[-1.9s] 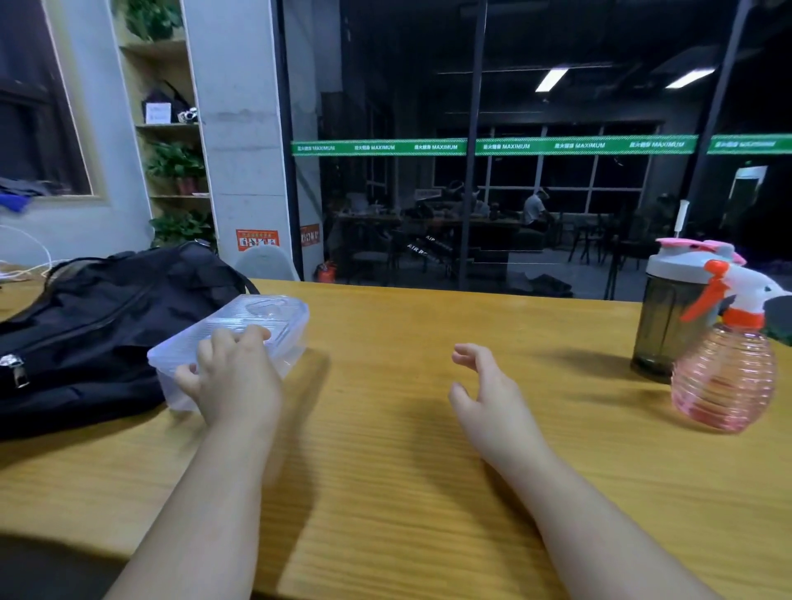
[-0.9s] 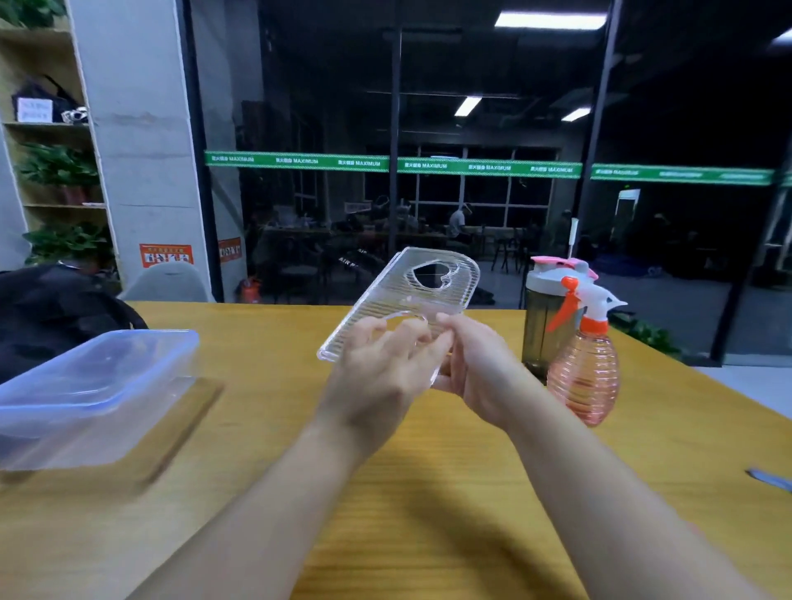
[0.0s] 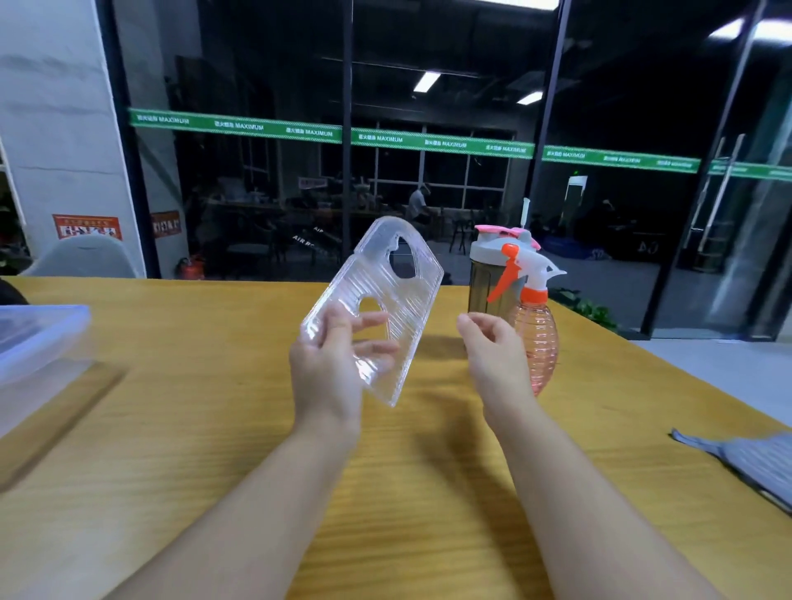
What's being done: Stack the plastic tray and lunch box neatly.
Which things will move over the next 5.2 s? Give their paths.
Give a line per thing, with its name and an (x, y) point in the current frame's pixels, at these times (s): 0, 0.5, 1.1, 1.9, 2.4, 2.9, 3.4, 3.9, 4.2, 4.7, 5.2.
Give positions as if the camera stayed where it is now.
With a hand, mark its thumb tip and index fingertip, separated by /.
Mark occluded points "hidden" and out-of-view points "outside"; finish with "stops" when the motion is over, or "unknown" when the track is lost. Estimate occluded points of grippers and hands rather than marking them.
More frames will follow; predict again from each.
clear ribbed plastic tray: (377, 303) (417, 324) (402, 336) (433, 370) (437, 365) (432, 366) (436, 366) (427, 372) stops
left hand: (337, 298)/(366, 300) (362, 323)/(375, 317) (385, 345)/(386, 356) (437, 394)/(426, 367) (421, 397)/(420, 392) (423, 393)/(416, 395) (412, 388)/(418, 393) (378, 342)/(384, 345) (260, 353)/(265, 347) (92, 370)/(63, 288) (14, 379)/(13, 321)
right hand: (460, 309)/(462, 311) (451, 325)/(439, 325) (440, 328)/(453, 321) (471, 393)/(469, 392) (430, 388)/(470, 383) (428, 406)/(461, 382) (427, 402)/(463, 383) (434, 320)/(432, 302) (291, 317)/(302, 276) (268, 363)/(295, 321) (280, 364)/(300, 327)

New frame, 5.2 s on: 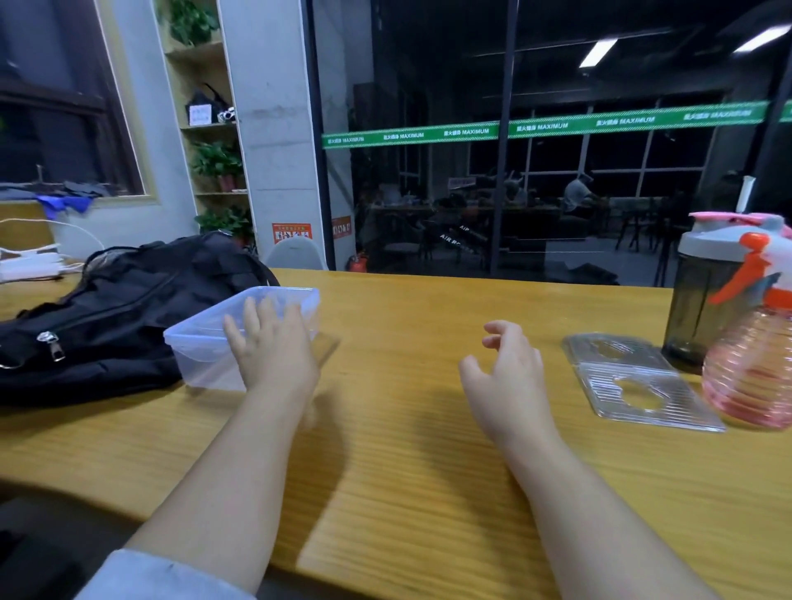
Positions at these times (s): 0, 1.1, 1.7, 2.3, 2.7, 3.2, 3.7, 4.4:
clear lunch box with blue-rimmed lid: (225, 334) (388, 321) (388, 337) (526, 333) (531, 333) (529, 346) (540, 350) (543, 328)
left hand: (290, 336)/(289, 296) (367, 339)/(395, 336) (353, 325)/(333, 312) (514, 337)/(487, 327) (532, 330)/(496, 320) (511, 360)/(496, 332) (519, 365)/(519, 338) (301, 316)/(273, 294)
right hand: (470, 348)/(486, 316) (459, 358)/(472, 330) (459, 360)/(468, 334) (536, 334)/(564, 320) (567, 320)/(580, 299) (567, 291)/(585, 298) (564, 292)/(573, 306) (394, 346)/(393, 346)

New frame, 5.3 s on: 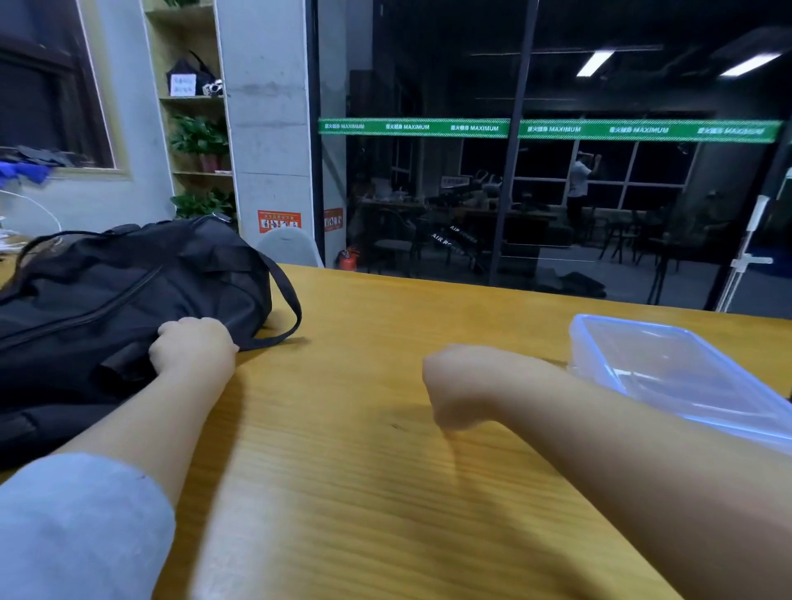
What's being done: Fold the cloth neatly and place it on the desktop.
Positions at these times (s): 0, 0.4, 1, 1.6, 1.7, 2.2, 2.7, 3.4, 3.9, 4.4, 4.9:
black duffel bag: (124, 315) (113, 339) (279, 333) (280, 330) (293, 325) (371, 283) (419, 301) (395, 319) (390, 318) (369, 312) (567, 367)
left hand: (228, 339)/(199, 335) (300, 356)/(278, 372) (394, 392)/(351, 406) (338, 342)/(318, 294) (327, 337)/(309, 295) (280, 242)/(283, 237) (350, 220)/(365, 202) (373, 280)/(390, 282) (408, 291)/(416, 299) (418, 308)/(422, 294) (593, 373)/(613, 319)
right hand: (450, 402)/(452, 408) (448, 390)/(431, 405) (404, 287)/(400, 234) (397, 362)/(406, 353) (395, 368)/(403, 358) (419, 238)/(458, 246) (487, 216)/(514, 213) (469, 287)/(471, 257) (429, 378)/(388, 312) (474, 348)/(458, 314) (716, 395)/(662, 341)

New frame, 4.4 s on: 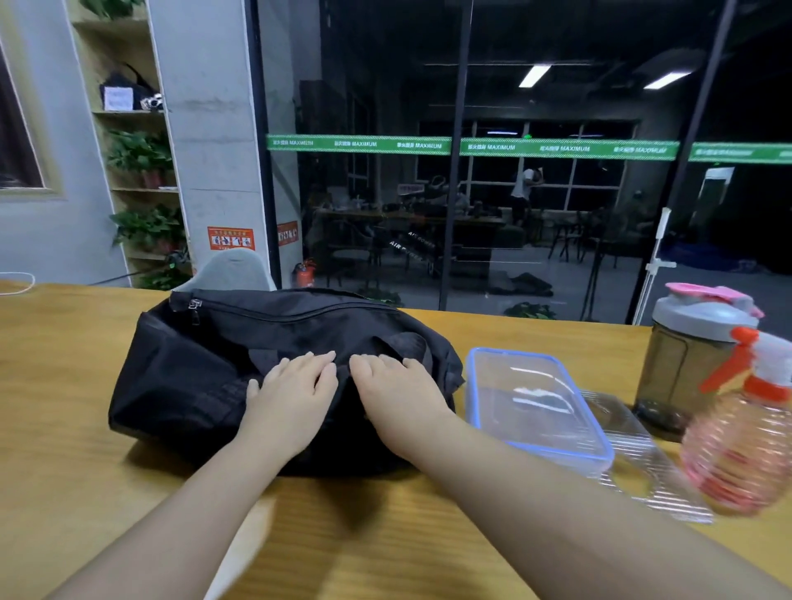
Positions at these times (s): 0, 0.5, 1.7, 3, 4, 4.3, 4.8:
black duffel bag: (278, 371) (450, 577) stops
left hand: (324, 362)/(334, 345) (445, 418)/(461, 374) (715, 566)/(732, 502) outside/(763, 556) (604, 511)/(674, 520) (590, 500)/(612, 545) (487, 545)/(510, 548)
right hand: (372, 393)/(360, 364) (501, 441)/(472, 401) outside outside (736, 547)/(728, 526) (747, 562)/(777, 582) (584, 560)/(590, 564)

